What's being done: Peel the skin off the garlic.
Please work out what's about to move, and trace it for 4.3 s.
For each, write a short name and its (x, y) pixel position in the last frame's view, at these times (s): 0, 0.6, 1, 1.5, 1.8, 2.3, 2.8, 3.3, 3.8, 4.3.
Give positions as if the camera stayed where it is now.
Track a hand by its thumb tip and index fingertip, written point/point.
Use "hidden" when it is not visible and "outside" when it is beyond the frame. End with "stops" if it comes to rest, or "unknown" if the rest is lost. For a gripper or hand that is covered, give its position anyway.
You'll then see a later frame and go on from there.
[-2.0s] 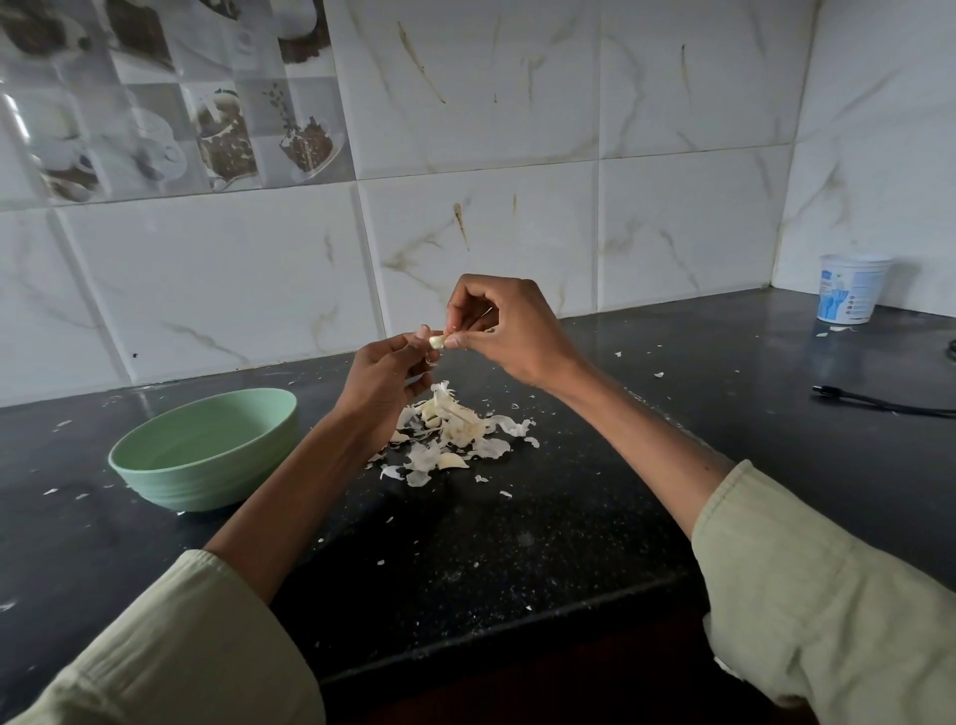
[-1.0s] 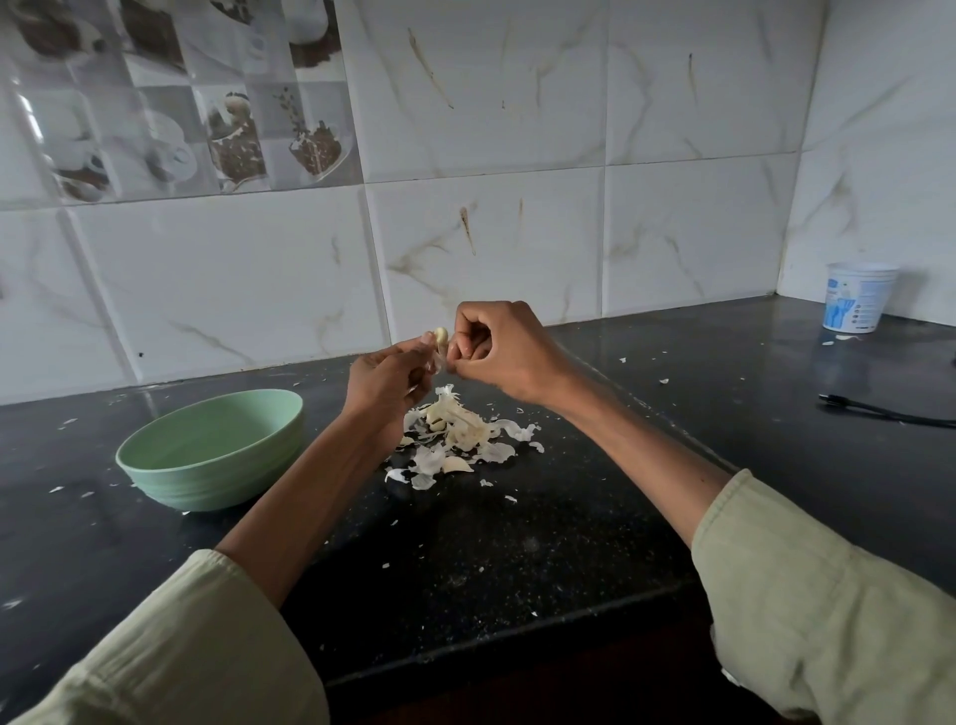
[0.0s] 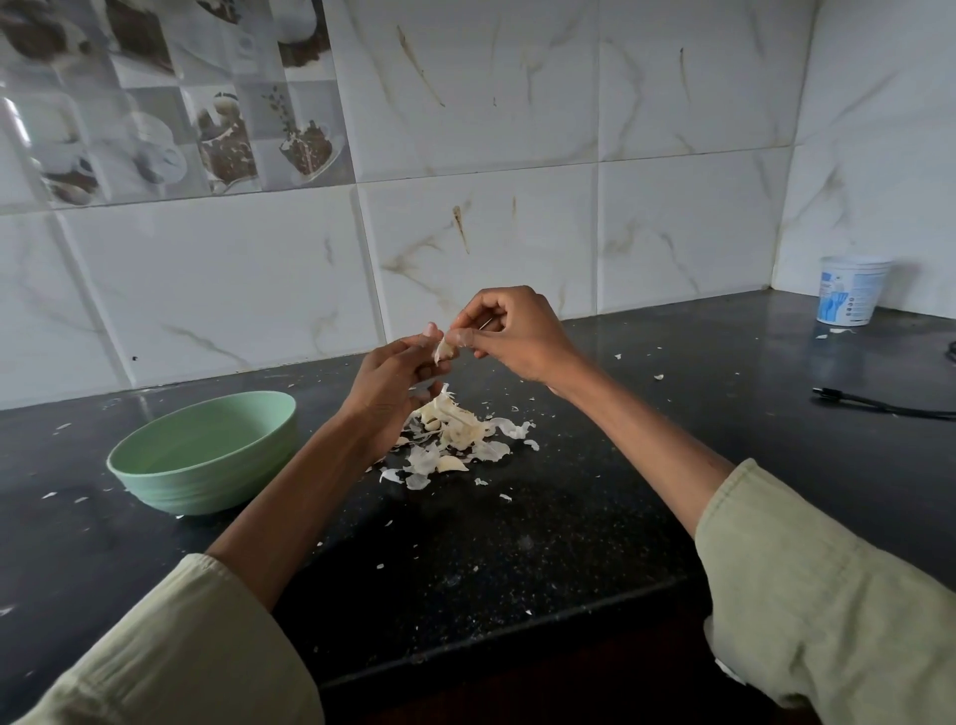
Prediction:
small pale garlic clove: (445, 347) (445, 352) (450, 348) (453, 336) (452, 344) (434, 338) (437, 337) (447, 331) (438, 331) (453, 322)
left hand: (436, 333)/(448, 348) (439, 352)/(445, 344) (438, 352)/(436, 332) (445, 356)/(439, 342) (436, 330)/(448, 361) (422, 317)/(423, 355) (420, 323)/(435, 352) (430, 313)/(438, 359) (424, 323)/(433, 353) (443, 348)/(460, 370)
right hand: (449, 337)/(461, 331) (452, 348)/(458, 342) (461, 346)/(454, 351) (468, 337)/(460, 327) (458, 343)/(452, 335) (440, 333)/(439, 329) (451, 335)/(441, 330) (453, 328)/(456, 323) (448, 329)/(441, 323) (461, 322)/(451, 315)

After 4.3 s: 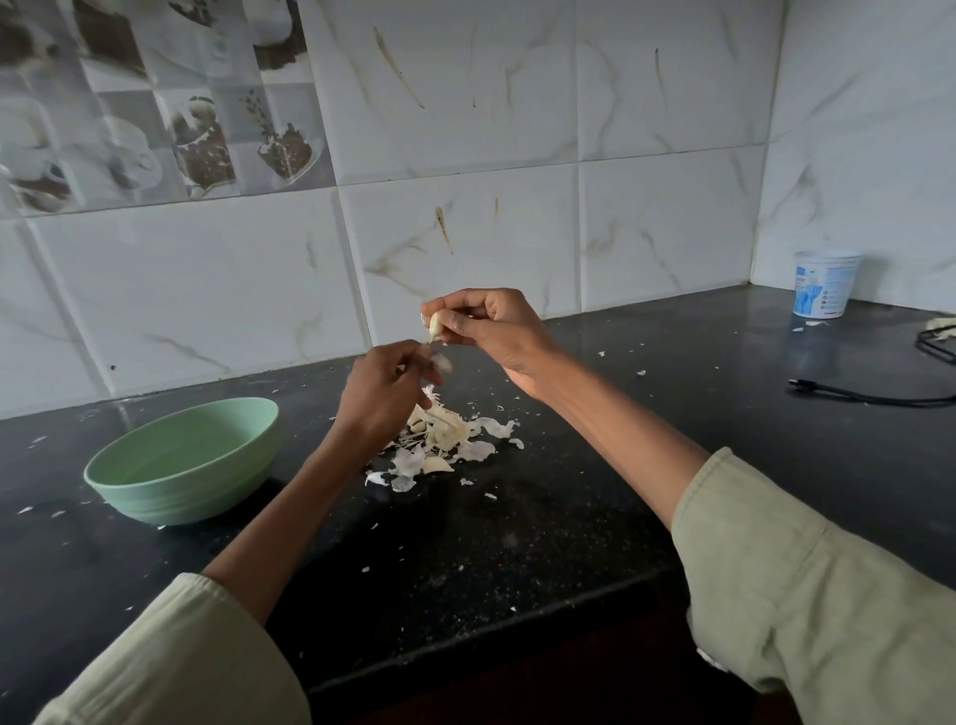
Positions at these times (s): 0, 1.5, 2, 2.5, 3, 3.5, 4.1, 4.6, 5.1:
small pale garlic clove: (436, 323) (421, 327) (424, 322) (424, 327) (406, 341) hidden hidden hidden hidden
small pale garlic clove: hidden hidden hidden hidden (444, 322) (444, 338) (446, 362) (434, 347) (429, 344)
left hand: (426, 350)/(444, 371) (430, 339)/(419, 336) (427, 329)/(430, 328) (422, 333)/(420, 326) (399, 346)/(414, 336) (409, 355)/(428, 374) (255, 365)/(248, 367) (424, 352)/(410, 360) (431, 348)/(430, 365)
right hand: (444, 323)/(433, 316) (430, 331)/(429, 325) (439, 319)/(437, 317) (443, 323)/(438, 318) (447, 326)/(444, 313) (448, 336)/(453, 328) (445, 361)/(445, 350) (440, 343)/(444, 335) (437, 340)/(434, 332)

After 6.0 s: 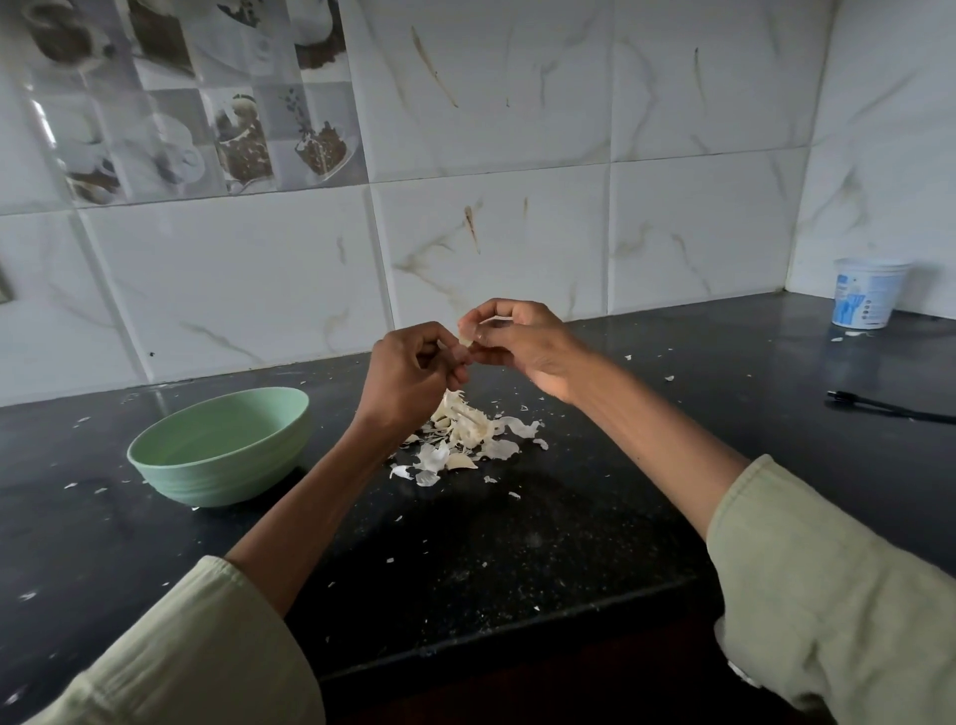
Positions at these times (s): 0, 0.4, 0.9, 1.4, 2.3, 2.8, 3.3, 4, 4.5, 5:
small pale garlic clove: (465, 342) (470, 345) (456, 328) (454, 336) (450, 335) (440, 342) (441, 336) (454, 330) (464, 332) (465, 334)
left hand: (457, 352)/(461, 362) (465, 351)/(471, 363) (451, 324)/(452, 355) (442, 319)/(452, 346) (427, 344)/(443, 348) (421, 347)/(434, 351) (430, 327)/(436, 344) (426, 331)/(437, 345) (467, 387)/(460, 385) (469, 386)/(455, 387)
right hand: (465, 336)/(465, 330) (471, 340)/(469, 333) (461, 326)/(467, 324) (451, 327)/(466, 327) (449, 326)/(459, 330) (435, 344)/(461, 339) (449, 341)/(442, 327) (451, 340)/(460, 326) (469, 341)/(460, 333) (468, 341)/(467, 336)

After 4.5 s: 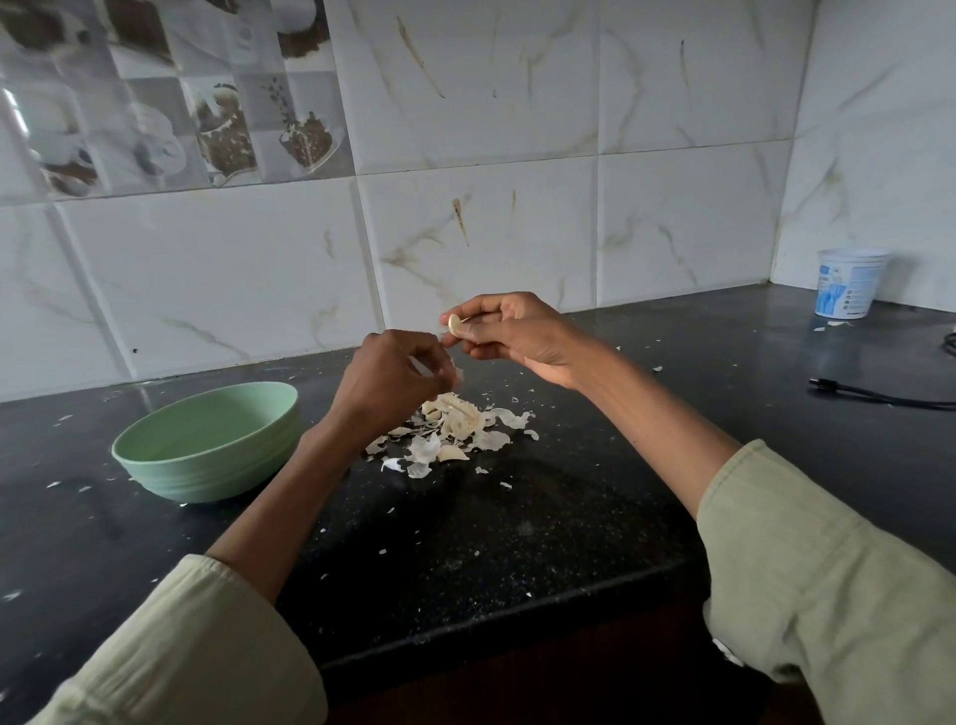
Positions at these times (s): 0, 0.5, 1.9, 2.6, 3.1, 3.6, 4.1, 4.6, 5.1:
small pale garlic clove: (454, 324) (455, 327) (435, 334) (447, 321) (454, 326) (452, 337) (449, 344) hidden hidden
left hand: (457, 379)/(451, 377) (460, 378)/(446, 379) (421, 338)/(427, 349) (434, 349)/(447, 360) (470, 391)/(454, 387) (459, 377)/(445, 394) (455, 396)/(446, 374) (405, 350)/(401, 344) (282, 365)/(283, 366)
right hand: (459, 333)/(449, 325) (458, 334)/(457, 328) (438, 338)/(437, 322) (451, 322)/(448, 316) (461, 314)/(461, 318) (457, 327)/(460, 329) (453, 333)/(457, 336) (438, 349)/(432, 354) (437, 414)/(430, 408)

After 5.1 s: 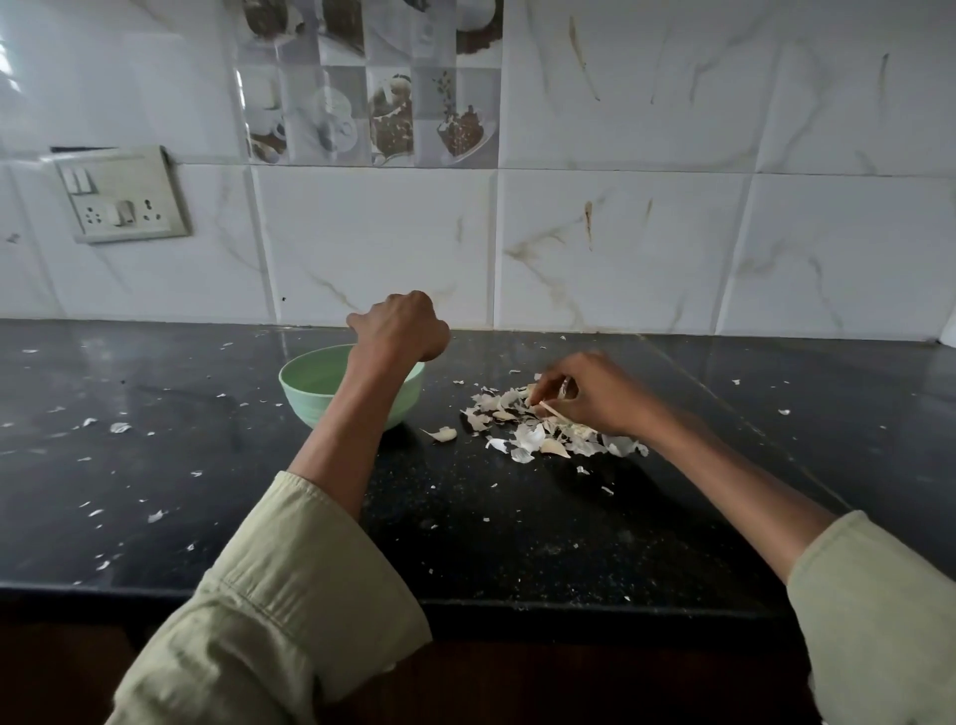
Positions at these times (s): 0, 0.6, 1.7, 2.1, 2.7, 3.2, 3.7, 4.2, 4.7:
beige garlic piece with pointed tip: (442, 433) hidden (571, 345) (569, 345) hidden hidden hidden hidden hidden
small garlic clove with papery skin: hidden hidden hidden hidden hidden hidden (596, 354) (588, 360) (577, 349)
left hand: (414, 333)/(414, 334) (450, 317)/(460, 330) (573, 367)/(567, 357) (560, 370)/(559, 359) (604, 373)/(580, 397) (589, 395)/(574, 403) (587, 369)/(569, 370) (584, 372)/(571, 373) (548, 343)/(550, 361)
right hand: (540, 408)/(535, 400) (439, 444)/(440, 438) (585, 346)/(580, 344) (578, 347)/(575, 346) (598, 422)/(592, 410) (594, 405)/(592, 399) (606, 365)/(593, 355) (588, 350)/(581, 357) (599, 374)/(606, 371)

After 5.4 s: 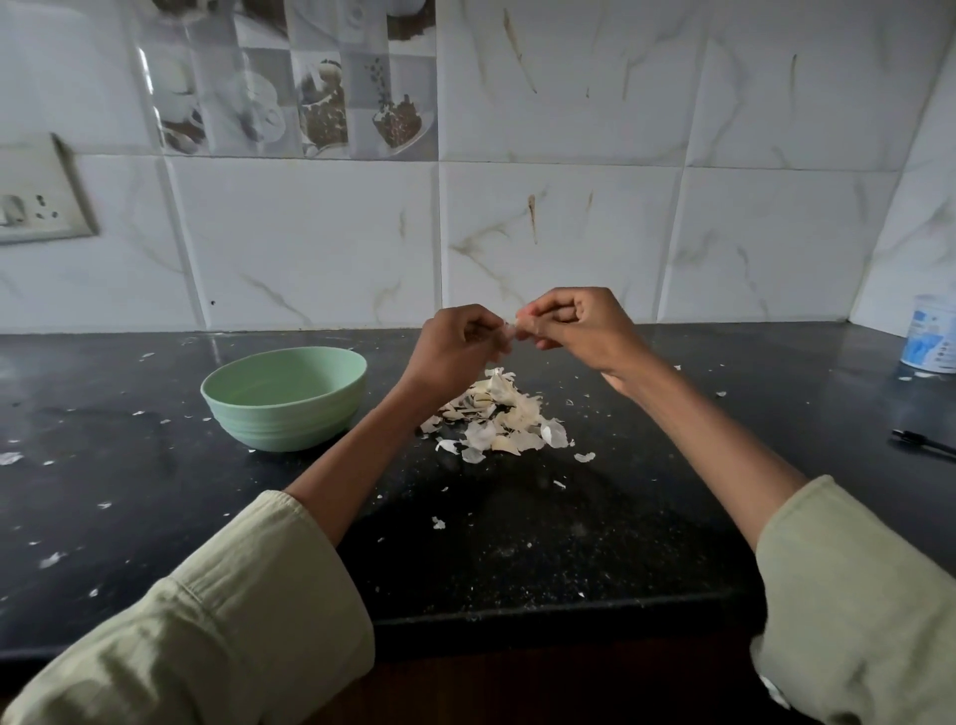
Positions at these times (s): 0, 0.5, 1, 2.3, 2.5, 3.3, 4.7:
small garlic clove with papery skin: (509, 329) (502, 321) (495, 315) (512, 306) (504, 308) (515, 319) (505, 318)
left hand: (512, 332)/(503, 339) (493, 316)/(495, 325) (479, 311)/(484, 320) (478, 300)/(495, 316) (500, 305)/(500, 332) (483, 331)/(506, 340) (497, 315)/(502, 327)
right hand: (524, 327)/(527, 318) (508, 325)/(519, 316) (500, 322)/(513, 311) (519, 315)/(517, 304) (510, 313)/(513, 308) (522, 310)/(520, 307) (519, 316)/(515, 316)

